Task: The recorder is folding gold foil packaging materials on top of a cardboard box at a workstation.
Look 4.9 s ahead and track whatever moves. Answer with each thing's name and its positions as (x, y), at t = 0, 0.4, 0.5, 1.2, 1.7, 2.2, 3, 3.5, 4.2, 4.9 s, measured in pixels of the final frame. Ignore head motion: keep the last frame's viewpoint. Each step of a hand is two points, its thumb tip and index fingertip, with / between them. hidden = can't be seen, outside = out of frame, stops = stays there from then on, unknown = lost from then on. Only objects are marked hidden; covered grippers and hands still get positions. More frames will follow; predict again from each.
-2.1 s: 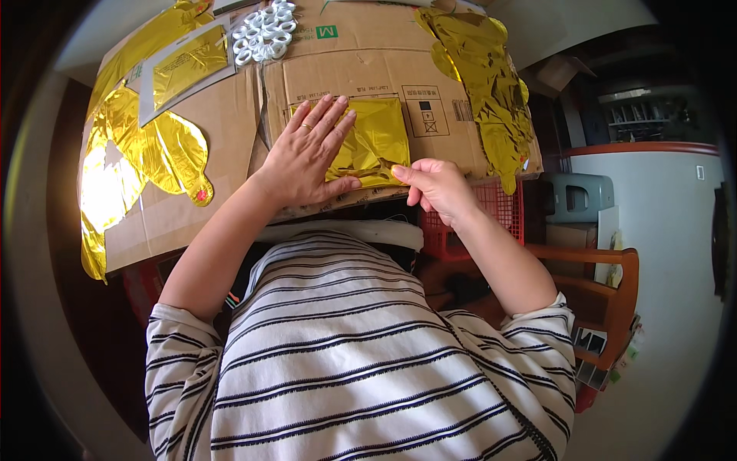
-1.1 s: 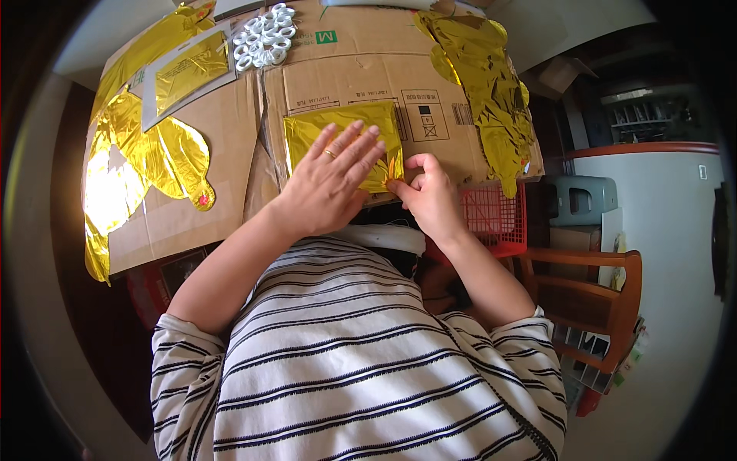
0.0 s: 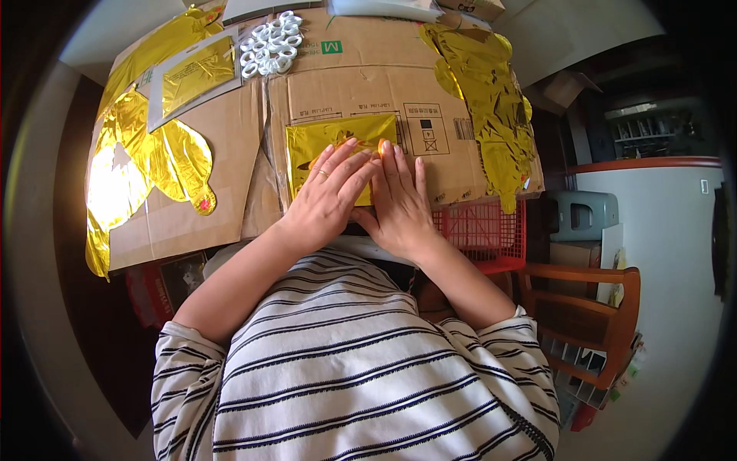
right hand: (351, 213)/(378, 153) (408, 123)/(400, 106) (403, 120)/(394, 106) (396, 120)/(386, 115) (392, 122)/(395, 119) (395, 120)/(392, 117) (399, 126)/(396, 125) (388, 122)/(402, 132) (386, 120)/(389, 116) (394, 118)/(396, 123)

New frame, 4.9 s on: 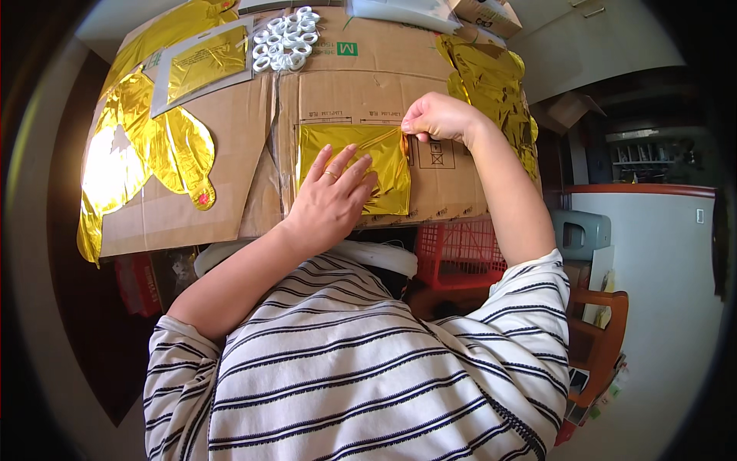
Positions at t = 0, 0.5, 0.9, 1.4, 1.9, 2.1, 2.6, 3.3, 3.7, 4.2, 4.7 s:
left hand: (357, 197)/(374, 174) (355, 199)/(387, 179) (356, 200)/(390, 182) (359, 195)/(380, 162) (359, 190)/(367, 163) (353, 175)/(361, 135) (345, 169)/(333, 117) (367, 180)/(351, 123) (357, 177)/(340, 120) (355, 173)/(340, 117) unknown
right hand: (401, 127)/(403, 132) (401, 125)/(404, 131) (403, 126)/(406, 134) (405, 129)/(412, 126) (372, 166)/(391, 127) (370, 168)/(393, 125) unknown

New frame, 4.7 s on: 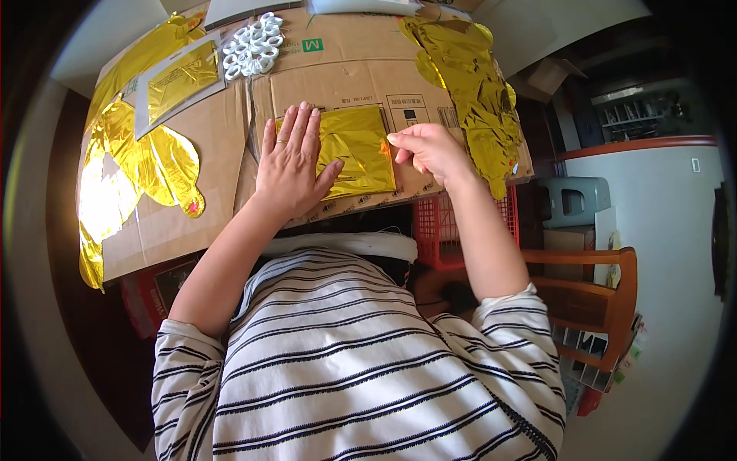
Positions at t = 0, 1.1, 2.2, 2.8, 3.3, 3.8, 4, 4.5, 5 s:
right hand: (389, 134)/(392, 143) (382, 136)/(384, 140) (385, 179)/(396, 187) (386, 185)/(392, 191) (389, 170)/(396, 178) (393, 125)/(401, 126) (349, 156)/(362, 103) (335, 178)/(341, 119) (444, 171)/(439, 162)

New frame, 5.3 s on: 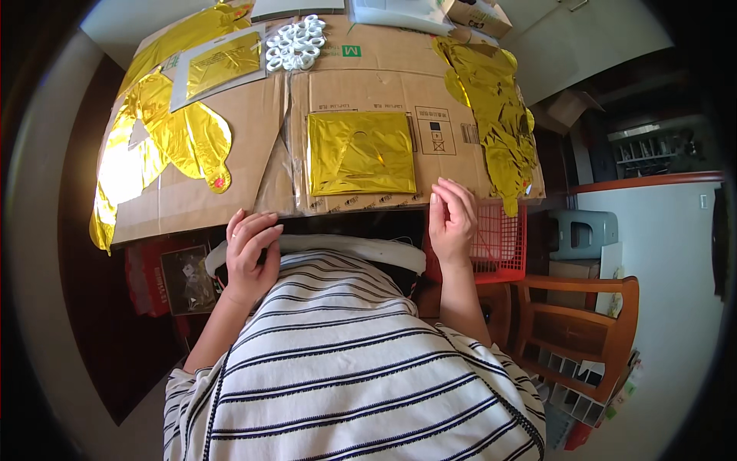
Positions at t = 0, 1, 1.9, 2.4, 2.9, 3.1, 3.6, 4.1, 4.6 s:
folded gold foil balloon: (360, 153) (360, 153) (360, 153) (360, 153) (364, 152) (363, 154) (362, 155) (361, 155) (361, 171)
left hand: (269, 238)/(275, 226) (275, 203)/(280, 189) (293, 174)/(290, 142) (350, 158)/(357, 119) (358, 157)/(365, 120) (331, 125)/(342, 101) (320, 116)/(321, 97) (316, 174)/(311, 144) (315, 225)/(319, 209)
right hand: (434, 194)/(436, 186) (419, 198)/(423, 187) (420, 186)/(425, 179) (418, 180)/(424, 182) (407, 185)/(412, 190) (408, 186)/(414, 190) (416, 130)/(418, 123) (412, 136)/(425, 144) (391, 219)/(393, 176)

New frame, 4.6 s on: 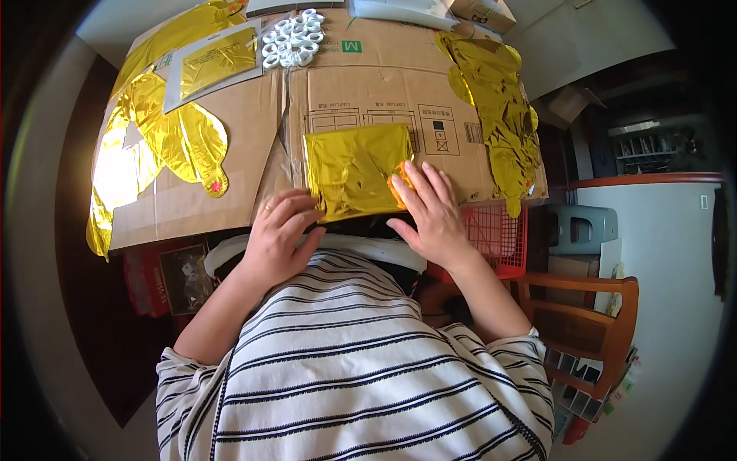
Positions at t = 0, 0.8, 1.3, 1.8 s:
folded gold foil balloon: (363, 172) (367, 188) (365, 185) (376, 136)
left hand: (316, 228)/(320, 213) (312, 232)/(321, 225) (306, 230)/(311, 219) (336, 128)/(339, 114)
right hand: (393, 221)/(396, 178) (384, 221)/(374, 195) (394, 214)/(380, 191) (405, 96)/(404, 94)

